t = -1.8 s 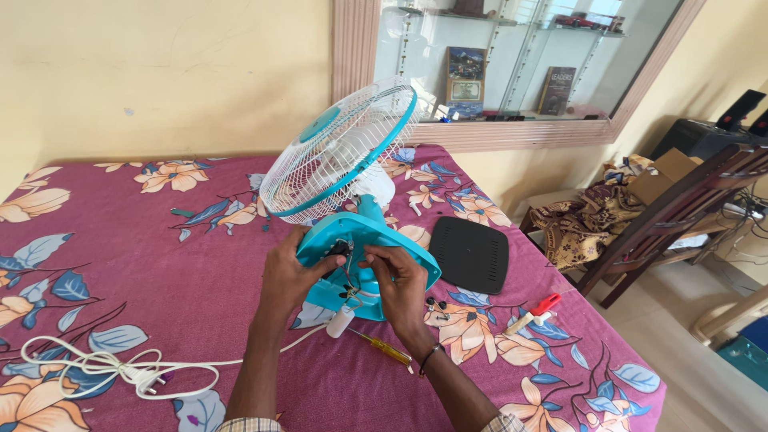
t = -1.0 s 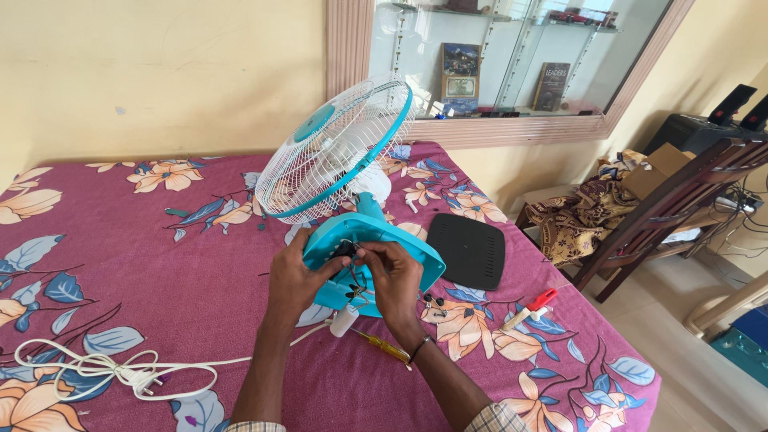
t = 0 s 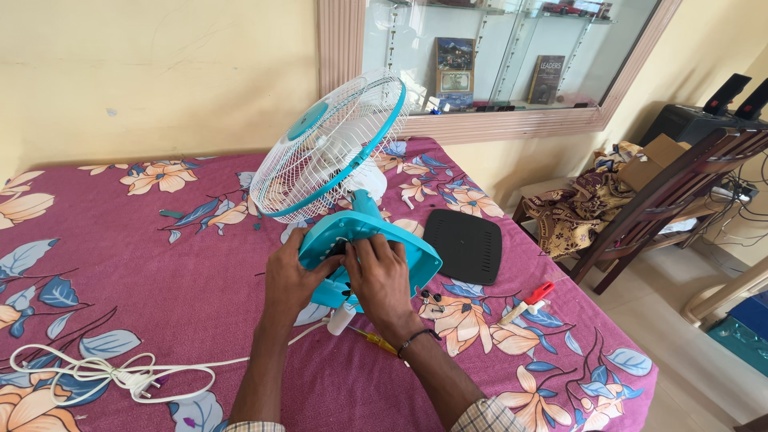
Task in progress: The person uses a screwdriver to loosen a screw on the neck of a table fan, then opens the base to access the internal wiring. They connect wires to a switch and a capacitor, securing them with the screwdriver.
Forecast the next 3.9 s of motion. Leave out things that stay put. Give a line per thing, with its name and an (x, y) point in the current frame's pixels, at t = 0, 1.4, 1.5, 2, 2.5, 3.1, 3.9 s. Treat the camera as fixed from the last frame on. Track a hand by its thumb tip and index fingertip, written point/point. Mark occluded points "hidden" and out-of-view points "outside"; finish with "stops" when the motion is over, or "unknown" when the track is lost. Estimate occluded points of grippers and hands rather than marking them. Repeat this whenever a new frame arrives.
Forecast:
left hand: (345, 259)/(321, 242) (346, 260)/(321, 238) (346, 259)/(321, 237) (349, 261)/(312, 223) (346, 265)/(328, 262) (439, 321)/(450, 306) (436, 309)/(435, 306)
right hand: (349, 259)/(348, 243) (347, 256)/(351, 245) (351, 267)/(363, 242) (434, 288)/(433, 282) (457, 288)/(456, 284) (468, 291)/(467, 288) (454, 290)/(452, 286)

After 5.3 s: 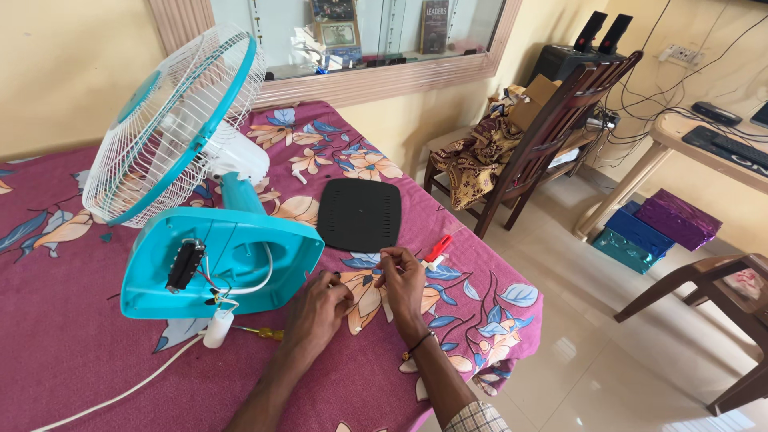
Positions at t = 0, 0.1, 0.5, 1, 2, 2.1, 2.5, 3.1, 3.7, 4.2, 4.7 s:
small metal screw: hidden hidden hidden hidden (294, 271) (296, 271) (300, 276) (265, 283) (204, 301) (173, 301) (169, 298)
left hand: (347, 303)/(348, 301) (342, 300)/(342, 299) (334, 301)/(336, 280) (337, 287)/(339, 285) (289, 265)/(295, 268) (292, 267)/(296, 270) (281, 266)/(283, 252) (113, 261)/(94, 238) (177, 302)/(161, 270) stops
right hand: (385, 256)/(380, 254) (384, 256)/(380, 254) (382, 257)/(377, 256) (366, 263)/(364, 260) (298, 272)/(297, 266) (301, 272)/(301, 268) (302, 274)/(303, 272) (267, 289)/(264, 282) (212, 307)/(210, 298) (178, 309)/(176, 300) (174, 306)/(171, 297)

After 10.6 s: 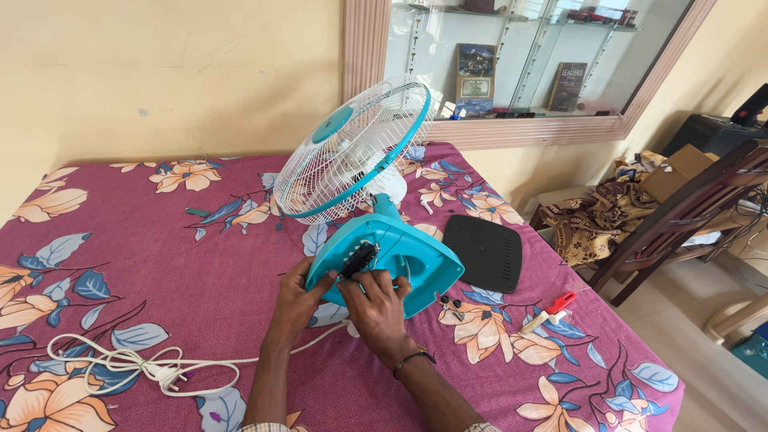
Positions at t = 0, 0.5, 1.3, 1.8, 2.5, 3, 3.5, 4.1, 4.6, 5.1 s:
white cylindrical capacitor: (353, 329) (353, 329) (353, 329) (353, 329) (353, 329) (353, 329) (353, 329) (366, 320) (383, 314) (384, 310)
yellow-handled screwdriver: (417, 347) (417, 347) (417, 347) (417, 347) (417, 347) (413, 339) (415, 332) stops
left hand: (334, 273)/(334, 265) (335, 273)/(335, 265) (334, 271)/(335, 266) (325, 268)/(300, 255) (297, 277)/(283, 263) (281, 281)/(280, 275) (347, 284)/(344, 293) (383, 325)/(366, 312) (388, 316)/(393, 306) (387, 311)/(392, 302)
right hand: (341, 290)/(344, 286) (358, 300)/(339, 286) (375, 298)/(372, 290) (464, 302)/(462, 297) (417, 334)/(420, 327) (413, 348)/(409, 333) (426, 335)/(423, 324) (405, 308)/(401, 301) (408, 309)/(405, 304) (399, 318)/(394, 314)

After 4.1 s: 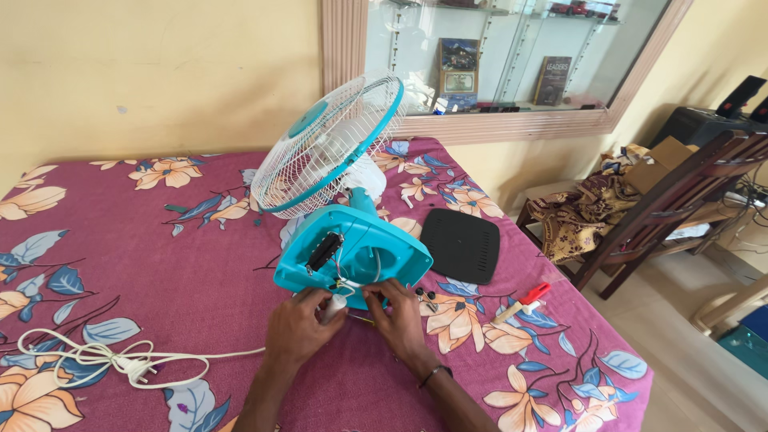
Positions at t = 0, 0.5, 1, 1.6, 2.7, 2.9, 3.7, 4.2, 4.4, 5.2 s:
white cylindrical capacitor: (332, 308) (351, 301) (351, 298) (350, 296) (326, 281) (326, 280) (331, 270) (334, 263) stops
left hand: (346, 312)/(330, 300) (352, 304)/(358, 294) (351, 298)/(357, 290) (357, 308)/(355, 292) (330, 290)/(317, 274) (331, 289)/(318, 273) (332, 279)/(324, 266) (337, 273)/(325, 256) stops
right hand: (367, 295)/(364, 289) (371, 297)/(369, 291) (364, 306)/(359, 302) (363, 299)/(357, 296) (360, 266)/(372, 264) (360, 261)/(373, 264) (360, 262)/(365, 263) (362, 267)/(367, 259) (364, 268)/(369, 260) (402, 289)/(399, 279)

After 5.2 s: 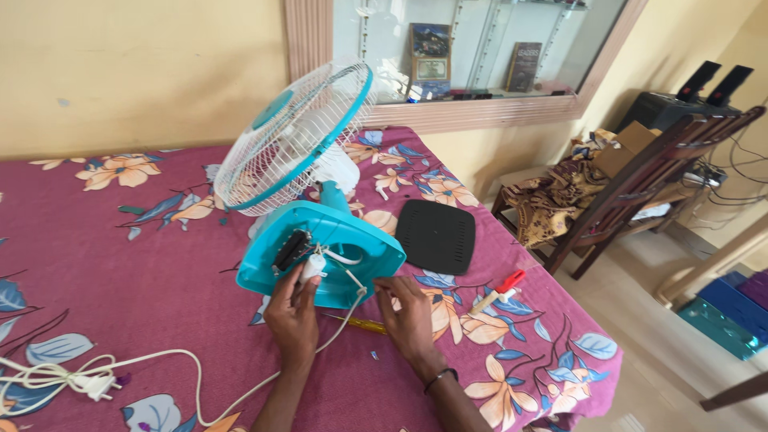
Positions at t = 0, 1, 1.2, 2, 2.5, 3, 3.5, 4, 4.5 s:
right hand: (380, 290)/(376, 279) (400, 292)/(400, 289) (402, 287)/(403, 286) (331, 285)/(335, 274) (329, 282)/(328, 281) (326, 283)/(329, 281) (327, 283)/(328, 283) (326, 289)/(328, 277) (326, 289)/(328, 288)

